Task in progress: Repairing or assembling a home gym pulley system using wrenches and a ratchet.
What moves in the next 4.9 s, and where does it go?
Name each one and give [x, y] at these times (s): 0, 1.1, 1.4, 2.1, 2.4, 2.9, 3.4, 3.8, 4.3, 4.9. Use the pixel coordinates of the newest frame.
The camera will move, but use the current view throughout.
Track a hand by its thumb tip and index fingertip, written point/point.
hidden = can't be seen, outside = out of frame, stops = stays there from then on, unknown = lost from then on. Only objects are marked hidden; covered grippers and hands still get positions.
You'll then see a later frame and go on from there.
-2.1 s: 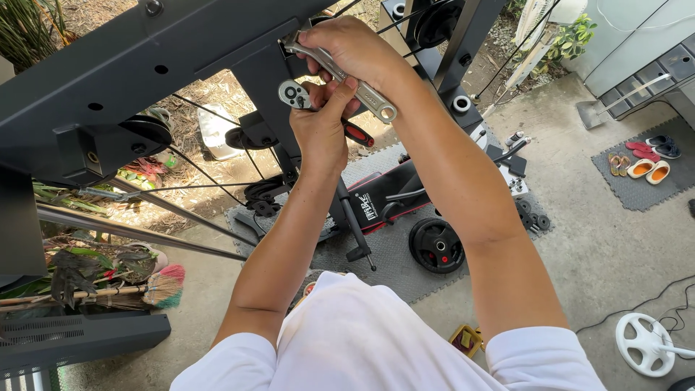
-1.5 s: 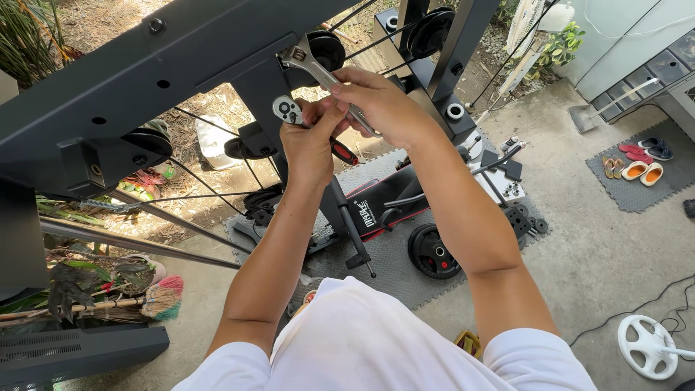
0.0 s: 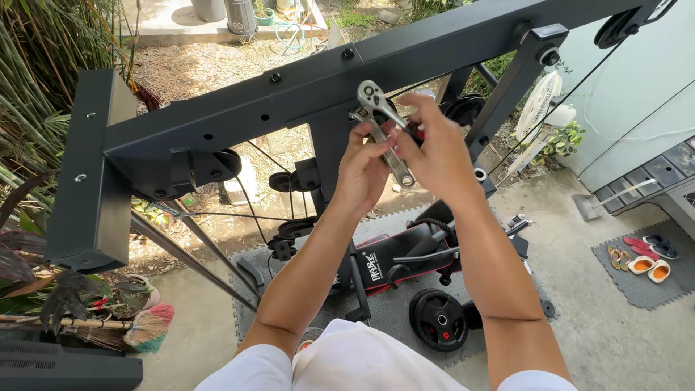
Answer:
silver adjustable wrench: [384, 148] [378, 140] [372, 139] [367, 141] [368, 143] [364, 141] [360, 140] stops
ratchet with red and black handle: [393, 116] [370, 22] [361, 20] [350, 15] [344, 38] [347, 15] [350, 17] [349, 14] [347, 1] outside
black bolt: [347, 53] [347, 53] [335, 47] [330, 55] [326, 53] [326, 55] [324, 50] [321, 46] stops
left hand: [382, 141]/[379, 120] [361, 120]/[379, 119] [358, 122]/[372, 122] [350, 124]/[364, 127] [349, 120]/[363, 127] [346, 124]/[361, 128] [345, 123]/[364, 115] stops
right hand: [397, 132]/[401, 101] [382, 35]/[365, 16] [358, 19]/[363, 19] [346, 4]/[354, 9] [358, 53]/[356, 32] [358, 12]/[349, 5] [365, 18]/[355, 8] [360, 16]/[348, 6] [360, 3]/outside outside

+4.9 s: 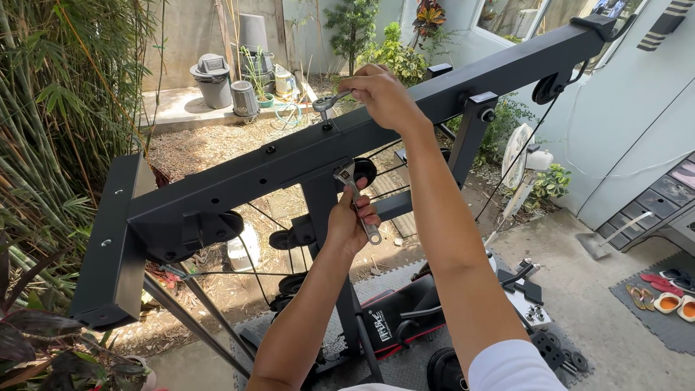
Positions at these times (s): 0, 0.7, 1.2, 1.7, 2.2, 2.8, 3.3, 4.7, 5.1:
ratchet with red and black handle: [343, 95] [347, 96] [342, 114] [349, 99] [339, 91] [351, 99] [348, 103] [345, 92] [350, 98]
right hand: [355, 92]/[342, 87] [357, 93]/[347, 86] [357, 122]/[344, 109] [358, 100]/[341, 94] [343, 90]/[335, 84] [358, 107]/[354, 92] [349, 113]/[346, 100] [350, 95]/[346, 88] [355, 100]/[350, 88]

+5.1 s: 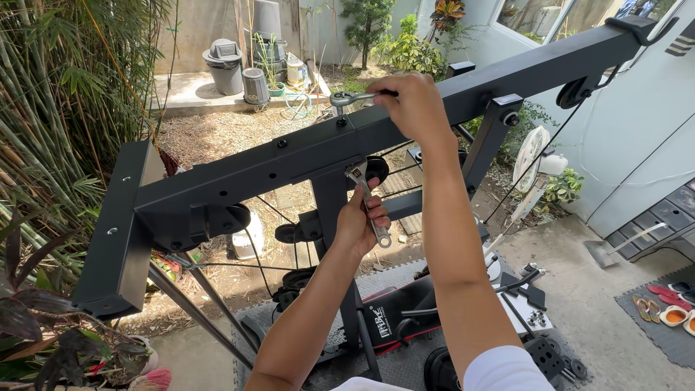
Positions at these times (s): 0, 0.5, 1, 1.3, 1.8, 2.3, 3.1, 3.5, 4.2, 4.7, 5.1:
silver adjustable wrench: [369, 206] [370, 205] [368, 203] [368, 205] [366, 203] [365, 202] [365, 206] [363, 205] [357, 200] [352, 199] [344, 196]
ratchet with red and black handle: [368, 96] [359, 116] [361, 84] [360, 109] [367, 94] [353, 85] [358, 87] [361, 95] [351, 86] [353, 80] [378, 121]
black bolt: [341, 123] [337, 120] [340, 118] [336, 119] [338, 117] [340, 118] [338, 122] [334, 120] [328, 113] stops
left hand: [357, 187]/[378, 182] [359, 185]/[379, 181] [358, 185]/[378, 180] [358, 185]/[378, 180] [356, 184]/[375, 178] [353, 183]/[374, 177] [353, 187]/[374, 181] [352, 185]/[372, 179] [346, 179]/[366, 176] [341, 182]/[361, 177] [333, 176]/[351, 171]
right hand: [373, 97]/[369, 85] [359, 125]/[360, 113] [365, 88]/[359, 80] [369, 114]/[365, 101] [372, 97]/[367, 86] [359, 81]/[356, 74] [363, 90]/[358, 80] [366, 98]/[360, 85] [357, 88]/[351, 79] [361, 82]/[353, 74] [381, 125]/[375, 112]

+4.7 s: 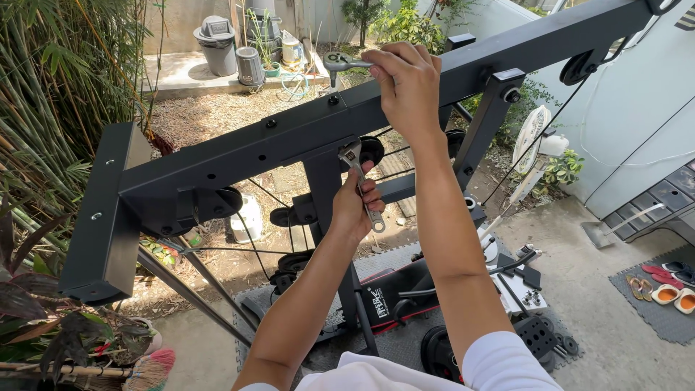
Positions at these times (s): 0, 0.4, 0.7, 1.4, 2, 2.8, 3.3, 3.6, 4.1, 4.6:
silver adjustable wrench: [362, 188] [359, 195] [364, 188] [342, 226] [337, 202] [335, 197] [338, 214] stops
ratchet with red and black handle: [364, 64] [399, 125] [405, 155] [378, 204] [371, 188] [337, 184] [338, 207] stops
left hand: [351, 171]/[372, 165] [343, 165]/[362, 159] [338, 164]/[356, 159] [332, 217]/[341, 223] [344, 188]/[349, 189] [337, 194]/[343, 195] [336, 209]/[333, 208] [314, 164]/[301, 157] [311, 94]/[315, 86] [315, 92]/[316, 85]
right hand: [372, 67]/[364, 58] [393, 112]/[387, 98] [366, 142]/[362, 139] [372, 211]/[367, 199] [376, 195]/[377, 180] [343, 193]/[345, 179] [356, 179]/[360, 171] [336, 148]/[343, 136] [323, 141]/[326, 132] [327, 139]/[329, 129]

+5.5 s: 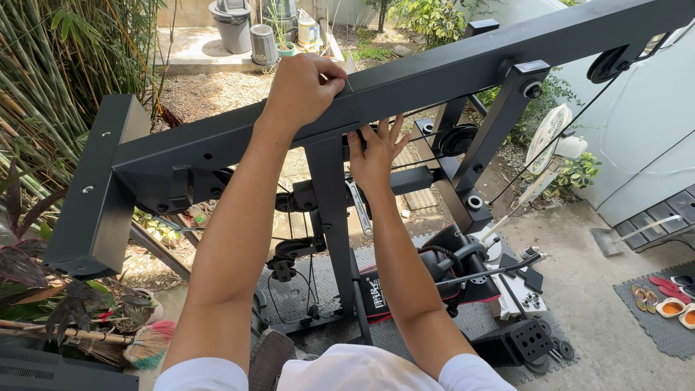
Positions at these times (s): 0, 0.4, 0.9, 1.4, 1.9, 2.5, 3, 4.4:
black bolt: hidden hidden [317, 84] [318, 86] [318, 84] [342, 100] stops
small black nut: hidden hidden hidden hidden hidden [381, 167] [361, 235] hidden
left hand: [340, 83]/[341, 74] [342, 83]/[343, 76] [341, 87]/[341, 78] [342, 87]/[343, 77] [341, 83]/[341, 76] [344, 139]/[342, 133] [355, 220]/[363, 212] [374, 180]/[371, 191]
right hand: [350, 134]/[353, 129] [349, 133]/[356, 125] [347, 137]/[355, 137] [348, 139]/[352, 128] [354, 135]/[356, 135] [385, 169]/[381, 162] [382, 203]/[383, 195] [377, 162]/[381, 162]

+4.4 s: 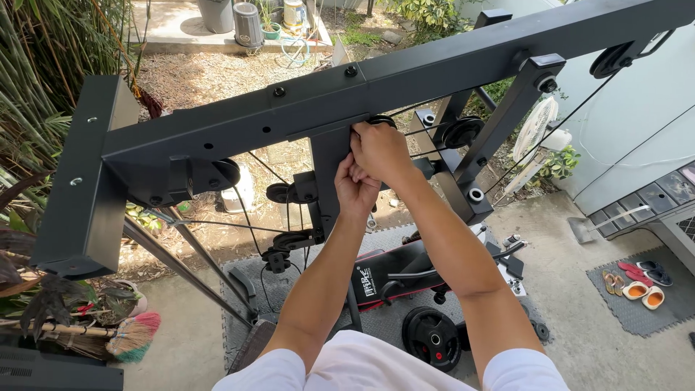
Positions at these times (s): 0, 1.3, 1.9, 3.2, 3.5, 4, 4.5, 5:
left hand: [349, 154]/[347, 166] [340, 189]/[338, 192] [333, 209]/[338, 203] [324, 205]/[328, 203] [327, 204]/[332, 201] [351, 175]/[357, 163] [344, 163]/[343, 155] [340, 165]/[341, 155]
right hand: [353, 135]/[357, 135] [375, 181]/[382, 180] [367, 198]/[374, 191] [340, 115]/[346, 142] [374, 98]/[367, 127] [354, 110]/[356, 130] [342, 134]/[342, 129] [345, 131]/[346, 132]

